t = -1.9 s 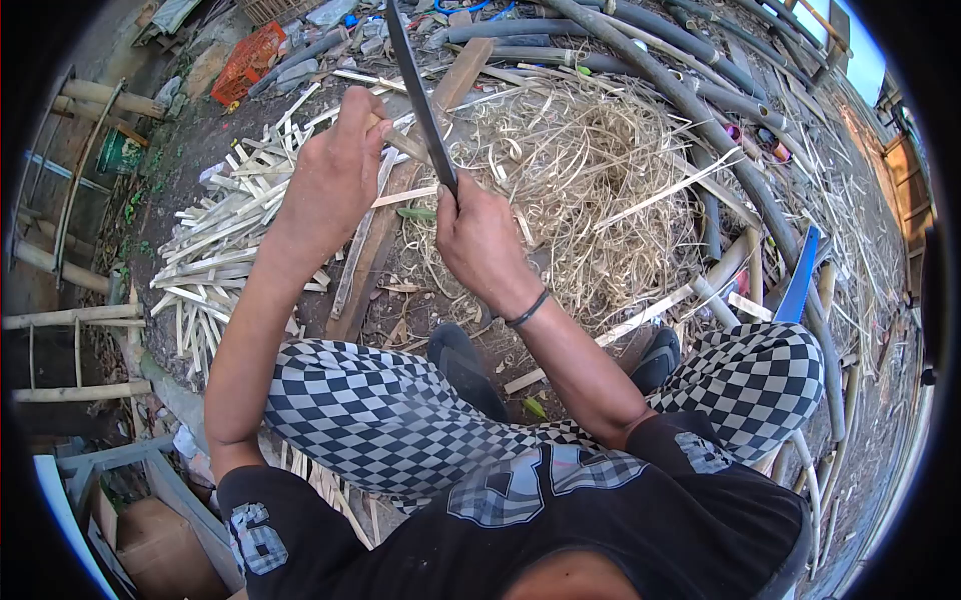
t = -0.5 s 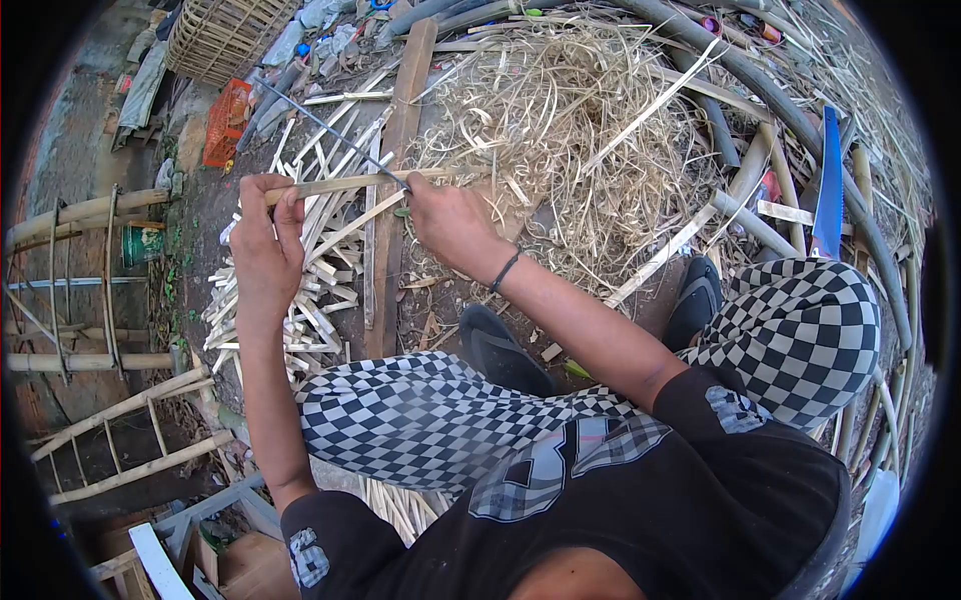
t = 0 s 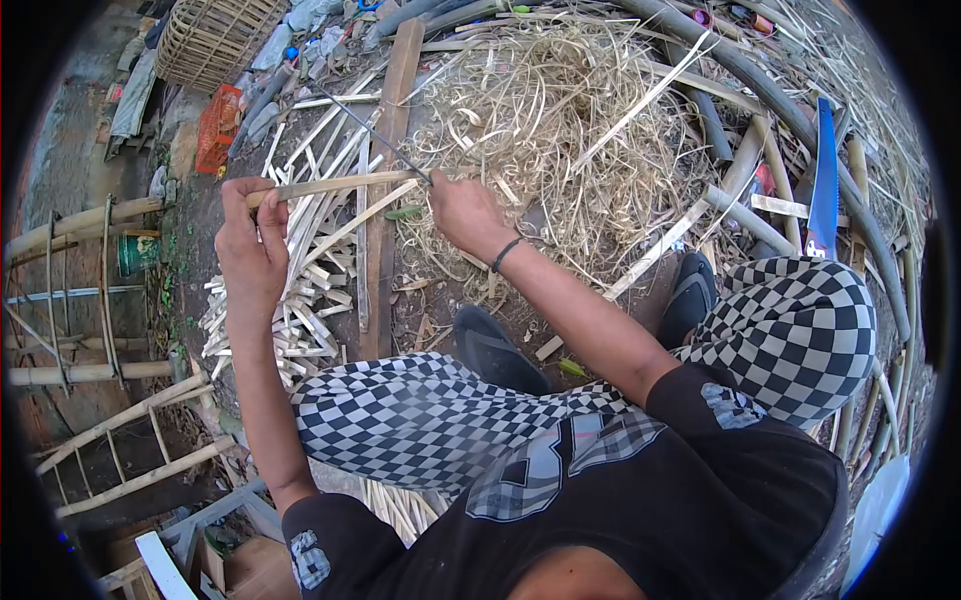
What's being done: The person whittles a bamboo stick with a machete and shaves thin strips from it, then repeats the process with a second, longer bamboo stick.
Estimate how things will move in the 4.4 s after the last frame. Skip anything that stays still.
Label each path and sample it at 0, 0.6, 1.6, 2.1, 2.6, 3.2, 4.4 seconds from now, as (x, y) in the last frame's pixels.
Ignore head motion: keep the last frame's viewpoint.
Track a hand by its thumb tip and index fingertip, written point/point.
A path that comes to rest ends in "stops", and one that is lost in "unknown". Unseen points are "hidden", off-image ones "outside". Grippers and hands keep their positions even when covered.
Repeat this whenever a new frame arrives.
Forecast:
machete: (402, 160) (369, 176) (362, 183) (334, 186) (485, 201) (483, 204) (450, 219)
flat bamboo stick: (353, 181) (350, 186) (343, 178) (348, 176) (345, 177) (332, 182) (316, 221)
left hand: (270, 186)/(266, 184) (257, 194)/(265, 193) (235, 179)/(250, 175) (247, 174)/(256, 187) (226, 181)/(236, 196) (195, 183)/(216, 189) (203, 247)/(229, 241)
right hand: (444, 194)/(440, 184) (412, 216)/(417, 206) (400, 227)/(408, 219) (378, 231)/(386, 224) (481, 211)/(485, 210) (481, 197)/(477, 208) (445, 216)/(447, 225)

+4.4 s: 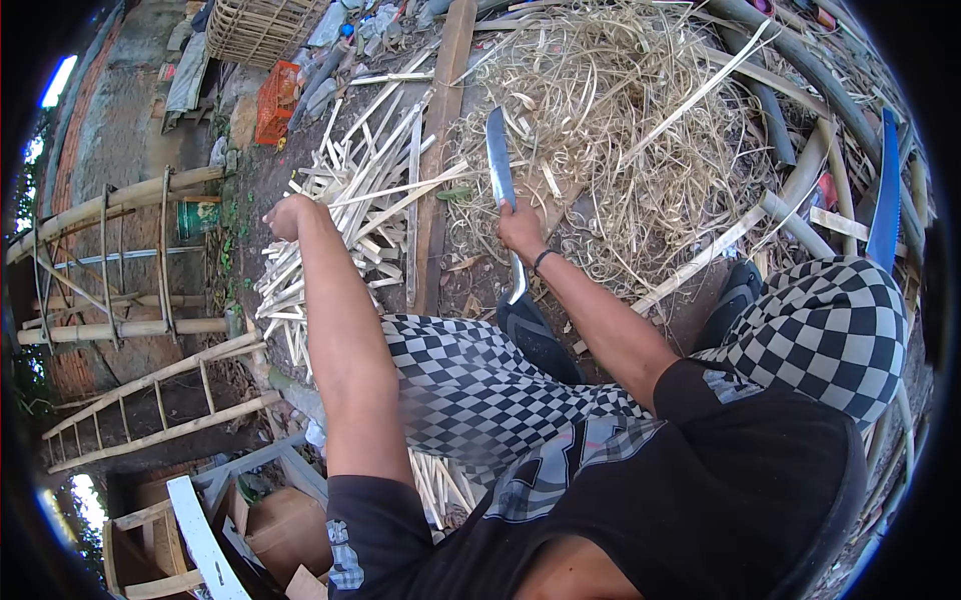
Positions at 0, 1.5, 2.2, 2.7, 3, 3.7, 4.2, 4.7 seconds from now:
machete: (506, 199) (447, 227) (523, 190) (500, 198) (506, 192) (485, 205) (451, 216) (424, 221)
flat bamboo stick: (375, 195) (375, 215) (394, 184) (399, 184) (381, 191) (377, 196) (372, 196) (370, 201)
left hand: (264, 215)/(290, 210) (283, 234)/(303, 230) (261, 212)/(276, 201) (258, 208)/(282, 205) (258, 207)/(282, 209) (264, 210)/(284, 215) stops
right hand: (501, 197)/(503, 205) (443, 224)/(451, 237) (518, 180)/(515, 197) (494, 183)/(496, 197) (504, 180)/(505, 193) (478, 195)/(481, 207) (445, 205)/(449, 219) (418, 213)/(420, 225)

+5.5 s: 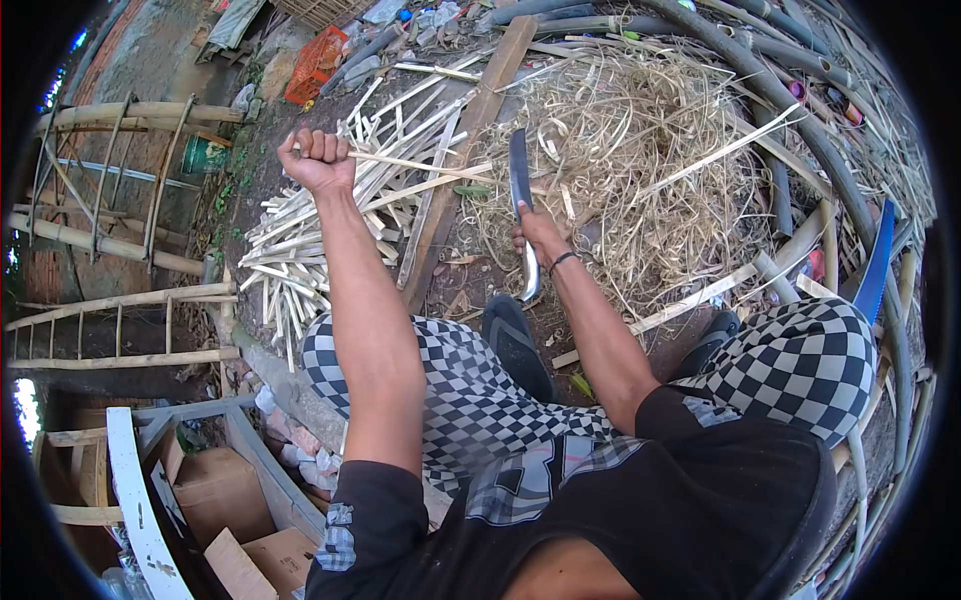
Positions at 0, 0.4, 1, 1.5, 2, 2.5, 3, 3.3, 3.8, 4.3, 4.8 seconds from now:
machete: (524, 210) (521, 212) (509, 220) (547, 203) (492, 201) (550, 197) (539, 194) (525, 197) (529, 195) (533, 198) (510, 210)
flat bamboo stick: (402, 162) (398, 168) (397, 169) (411, 153) (406, 176) (414, 162) (412, 166) (420, 176) (434, 178) (422, 174) (414, 178)
left hand: (290, 126)/(303, 149) (284, 135)/(298, 158) (280, 132)/(296, 156) (296, 115)/(311, 145) (307, 158)/(320, 181) (288, 140)/(320, 157) (294, 153)/(319, 152) (300, 175)/(328, 171) (316, 181)/(343, 178) (307, 180)/(338, 169) (296, 182)/(329, 176)
right hand: (523, 196)/(518, 210) (520, 199)/(518, 214) (505, 206)/(507, 221) (543, 190)/(540, 202) (488, 194)/(491, 210) (546, 184)/(542, 199) (537, 185)/(531, 199) (522, 188)/(520, 202) (523, 185)/(520, 197) (529, 184)/(523, 198) (498, 197)/(495, 213)

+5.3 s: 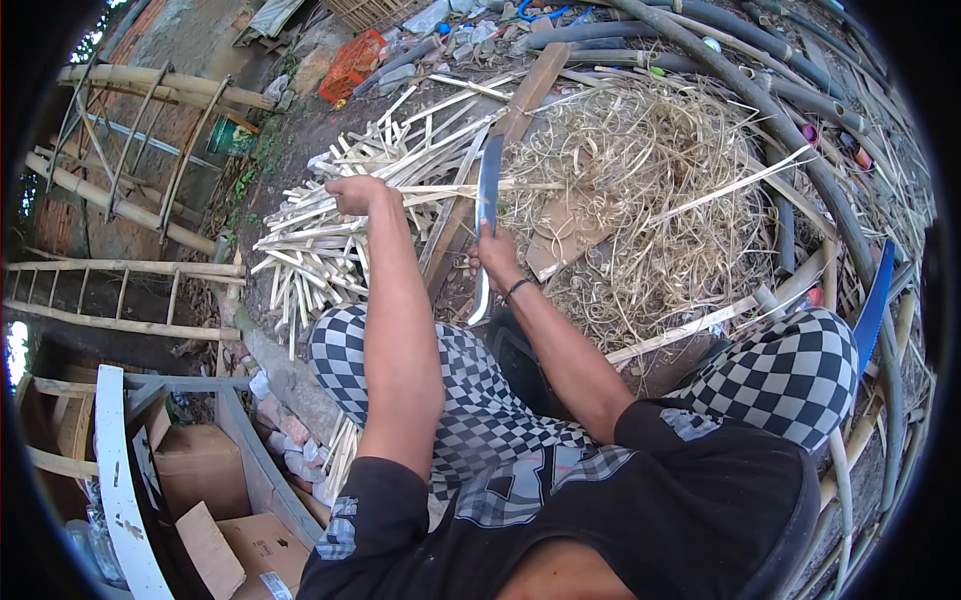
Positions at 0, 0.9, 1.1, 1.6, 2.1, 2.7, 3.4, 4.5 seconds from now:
machete: (485, 226) (503, 219) (483, 230) (471, 230) (552, 137) outside outside (557, 40)
flat bamboo stick: (432, 189) (425, 195) (423, 200) (412, 201) (327, 191) (415, 2) (622, 62) (565, 169)
left hand: (327, 182)/(354, 179) (319, 194)/(349, 190) (317, 198)/(347, 192) (312, 184)/(338, 184) (178, 164)/(211, 176) (305, 139)/(319, 147) (494, 149)/(495, 158) (515, 16)/(507, 7)
right hand: (481, 213)/(476, 227) (499, 208)/(499, 223) (483, 217)/(477, 231) (468, 223)/(464, 239) (523, 130)/(535, 141) outside outside (525, 55)/(525, 58)

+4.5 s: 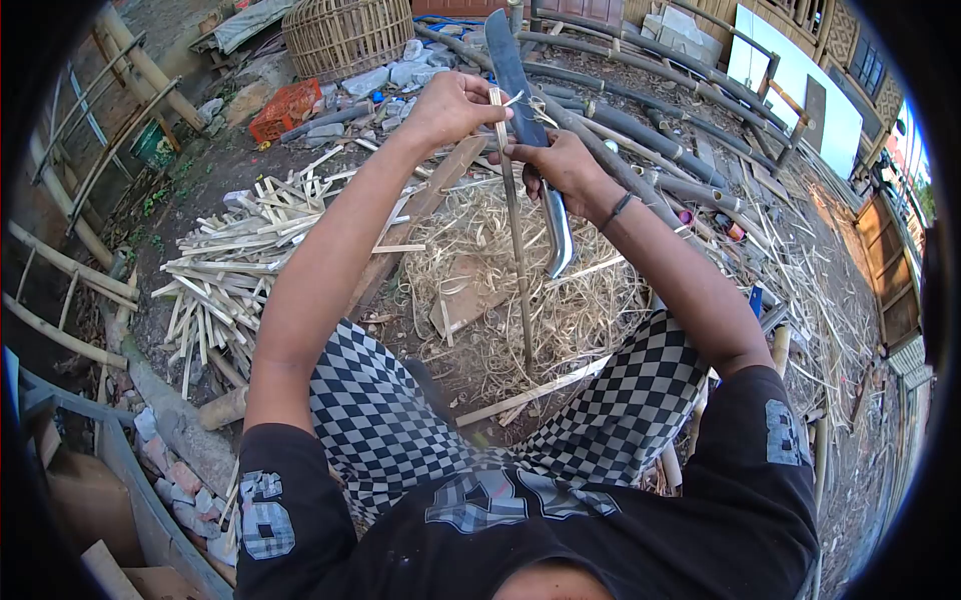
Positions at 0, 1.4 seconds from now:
machete: (532, 138) (484, 153)
flat bamboo stick: (515, 225) (449, 206)
left hand: (511, 115)/(504, 106) (438, 138)/(439, 134)
right hand: (509, 143)/(505, 145) (462, 155)/(465, 156)

